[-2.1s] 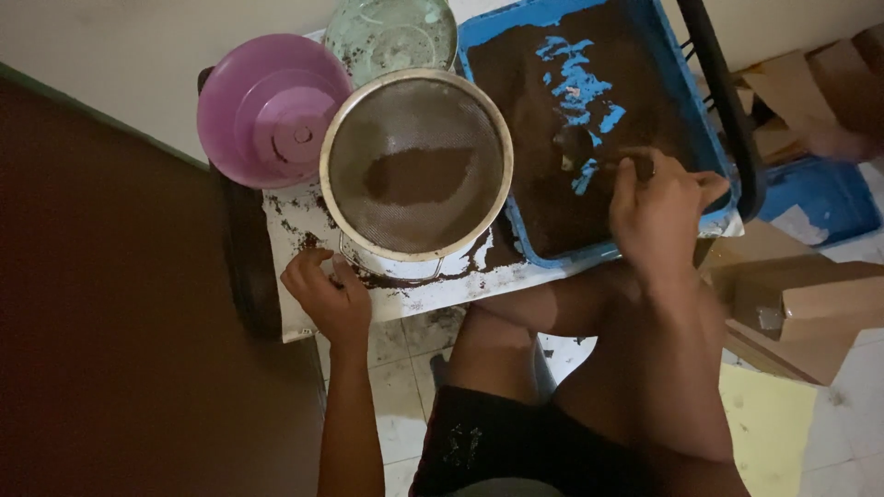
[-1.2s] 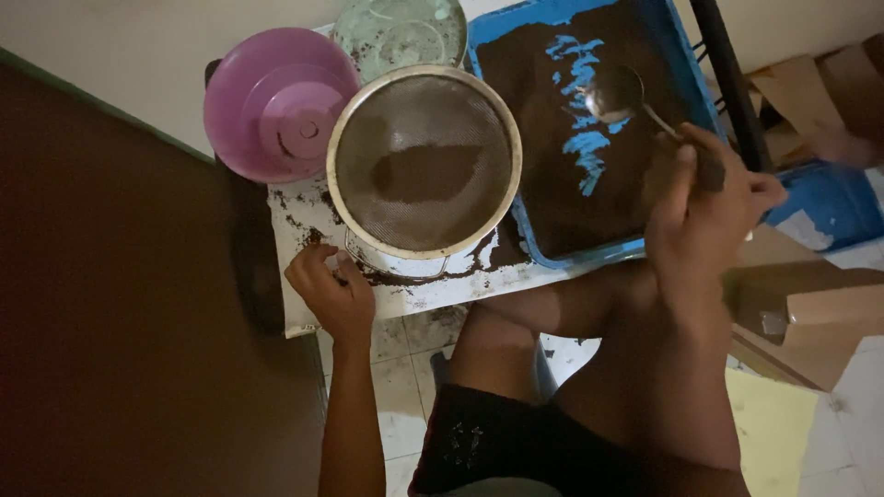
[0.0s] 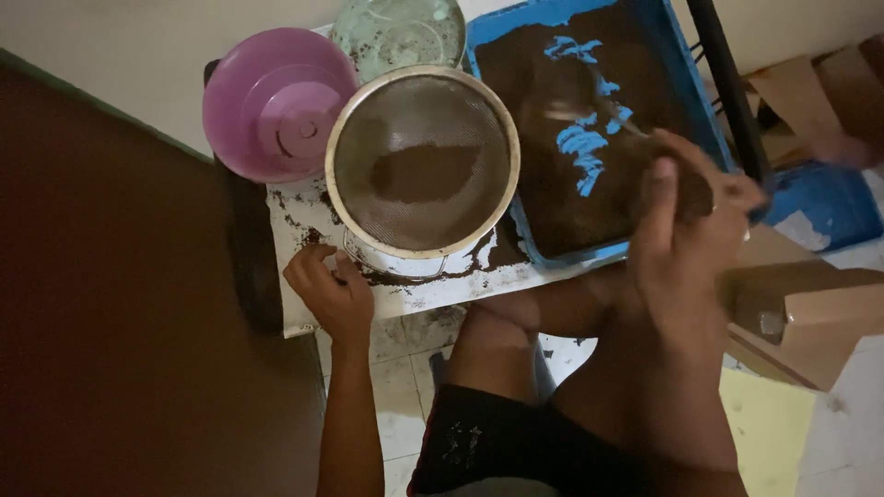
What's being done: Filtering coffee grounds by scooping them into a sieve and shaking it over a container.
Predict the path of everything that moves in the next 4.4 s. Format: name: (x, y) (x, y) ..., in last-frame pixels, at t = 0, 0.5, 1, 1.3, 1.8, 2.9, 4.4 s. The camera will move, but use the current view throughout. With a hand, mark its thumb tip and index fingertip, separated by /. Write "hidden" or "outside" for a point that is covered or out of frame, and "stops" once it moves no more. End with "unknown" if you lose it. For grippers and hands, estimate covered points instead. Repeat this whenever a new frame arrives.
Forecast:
metal spoon: (633, 130) (630, 121) (608, 149) (649, 149) (652, 127) (631, 146) (674, 163)
right hand: (660, 165)/(654, 136) (645, 133)/(646, 121) (628, 149)/(631, 145) (672, 160)/(666, 148) (672, 148)/(670, 131) (675, 179)/(676, 149) (702, 174)/(702, 161)

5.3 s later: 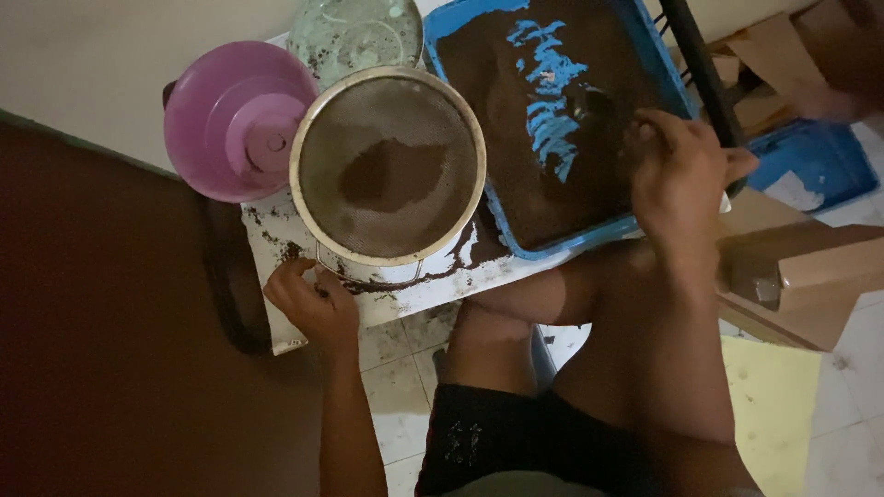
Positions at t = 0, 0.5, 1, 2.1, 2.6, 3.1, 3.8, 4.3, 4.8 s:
metal spoon: (622, 121) (612, 167) (600, 139) (578, 113) (591, 131) (532, 101) (604, 130) (570, 135) (538, 142)
left hand: (319, 272)/(314, 259) (323, 272)/(317, 262) (328, 269)/(320, 261) (332, 263)/(334, 261) (333, 265)/(334, 261) (340, 266)/(333, 256) (326, 261)/(328, 253) (324, 262)/(325, 254) (337, 263)/(327, 252)
right hand: (646, 130)/(639, 115) (639, 159)/(635, 160) (641, 149)/(639, 134) (593, 122)/(591, 112) (612, 143)/(608, 138) (563, 137)/(560, 110) (632, 153)/(622, 138) (594, 157)/(588, 139) (564, 185)/(560, 149)

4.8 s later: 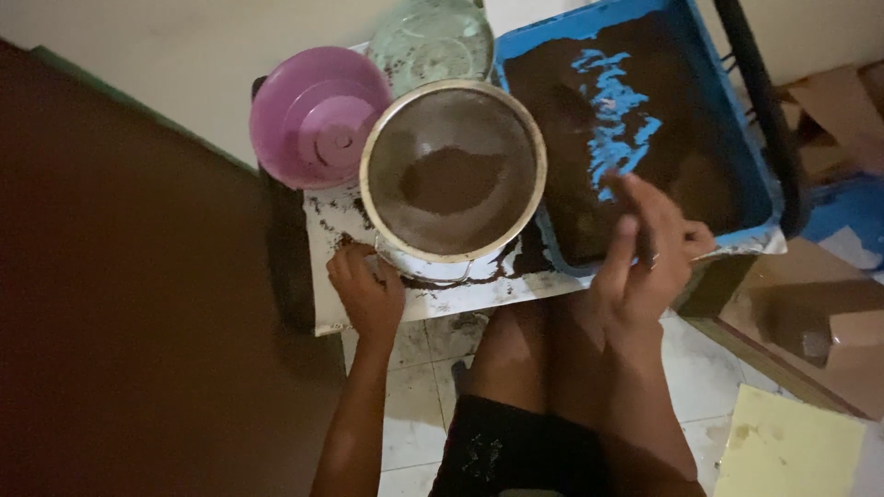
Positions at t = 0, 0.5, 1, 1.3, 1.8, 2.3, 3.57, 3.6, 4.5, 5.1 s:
metal spoon: (602, 168) (666, 173) (645, 177) (664, 152) (656, 164) (641, 181) (642, 177) (642, 178) (643, 157) (634, 176)
right hand: (624, 213)/(624, 178) (699, 201)/(690, 181) (680, 196)/(663, 186) (692, 210)/(688, 178) (682, 198)/(678, 175) (672, 203)/(669, 183) (672, 192)/(659, 180) (672, 192)/(656, 181) (669, 200)/(665, 170) (664, 199)/(655, 181)

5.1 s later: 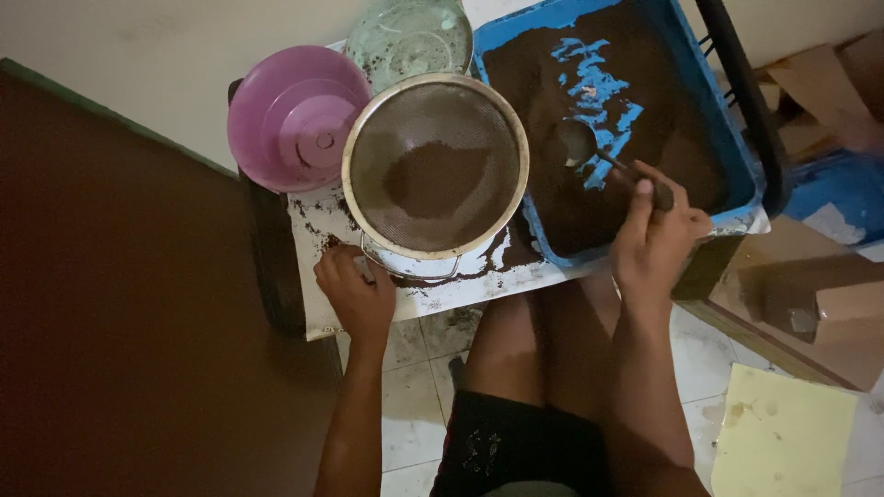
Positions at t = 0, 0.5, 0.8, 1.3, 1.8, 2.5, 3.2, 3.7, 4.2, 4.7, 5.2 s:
metal spoon: (613, 163) (566, 153) (643, 143) (629, 176) (660, 173) (650, 170) (620, 164) (627, 142) (649, 143) (620, 140) (623, 172)
right hand: (644, 185)/(634, 167) (592, 214)/(592, 183) (666, 185)/(668, 157) (658, 188)/(644, 181) (696, 203)/(689, 180) (698, 186)/(681, 172) (645, 189)/(637, 170) (650, 199)/(654, 160) (675, 185)/(677, 154) (634, 170)/(630, 139) (643, 192)/(629, 179)

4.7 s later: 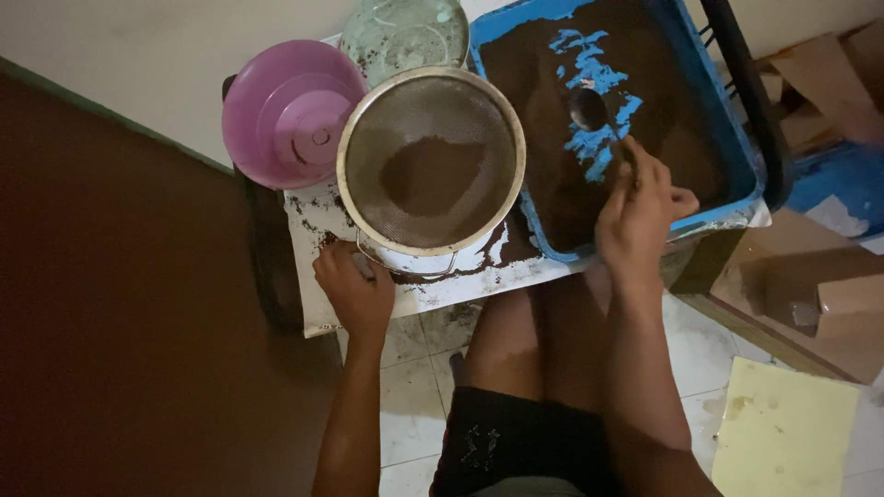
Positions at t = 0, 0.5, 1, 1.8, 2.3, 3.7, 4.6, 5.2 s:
metal spoon: (613, 135) (616, 167) (615, 130) (656, 152) (657, 160) (653, 212) stops
round metal mesh sieve: (431, 160) (431, 160) (431, 160) (431, 160) (431, 160) (382, 84) (430, 144) (449, 149)
left hand: (367, 259)/(363, 247) (369, 260)/(362, 247) (370, 263)/(361, 248) (368, 260)/(362, 253) (373, 257)/(375, 256) (304, 186)/(300, 155) (281, 160)/(278, 124) (292, 164)/(299, 115)
right hand: (628, 165)/(623, 135) (637, 188)/(623, 175) (643, 197)/(644, 155) (716, 188)/(703, 164) (707, 179)/(696, 163) (537, 259)/(532, 243) (495, 206)/(506, 165) (516, 204)/(535, 155)

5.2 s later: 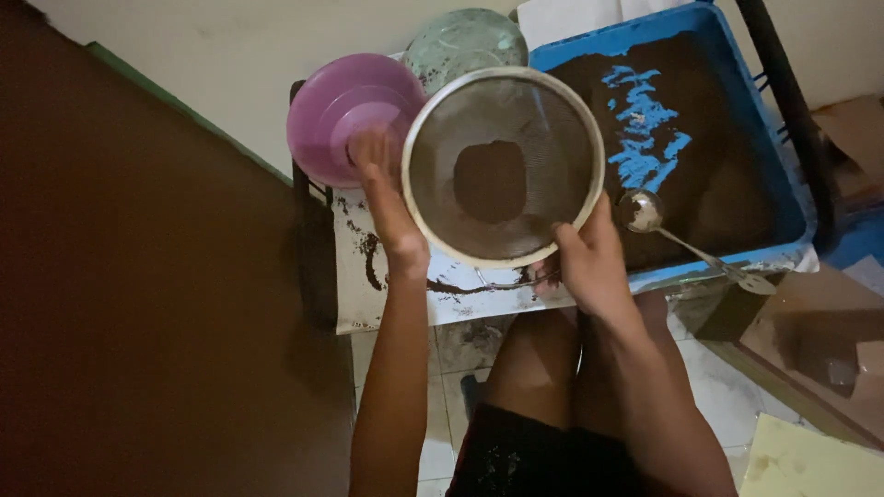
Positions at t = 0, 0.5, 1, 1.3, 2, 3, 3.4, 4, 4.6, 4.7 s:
round metal mesh sieve: (503, 167) (495, 177) (497, 172) (502, 175) (498, 190) (508, 125) (494, 127) (492, 137) (496, 136) (481, 162)
left hand: (362, 166)/(368, 125) (400, 169)/(413, 140) (421, 187)/(411, 148) (397, 208)/(391, 165) (424, 219)/(413, 188) (363, 143)/(347, 112) (320, 123)/(340, 80) (331, 140)/(348, 105) (335, 147)/(349, 99) (336, 148)/(351, 102)
right hand: (560, 225)/(580, 181) (553, 225)/(555, 187) (557, 225)/(559, 184) (566, 219)/(571, 171) (565, 228)/(565, 203) (610, 173)/(588, 143) (587, 147)/(567, 103) (579, 140)/(561, 94) (585, 148)/(573, 90) (567, 163)/(545, 120)

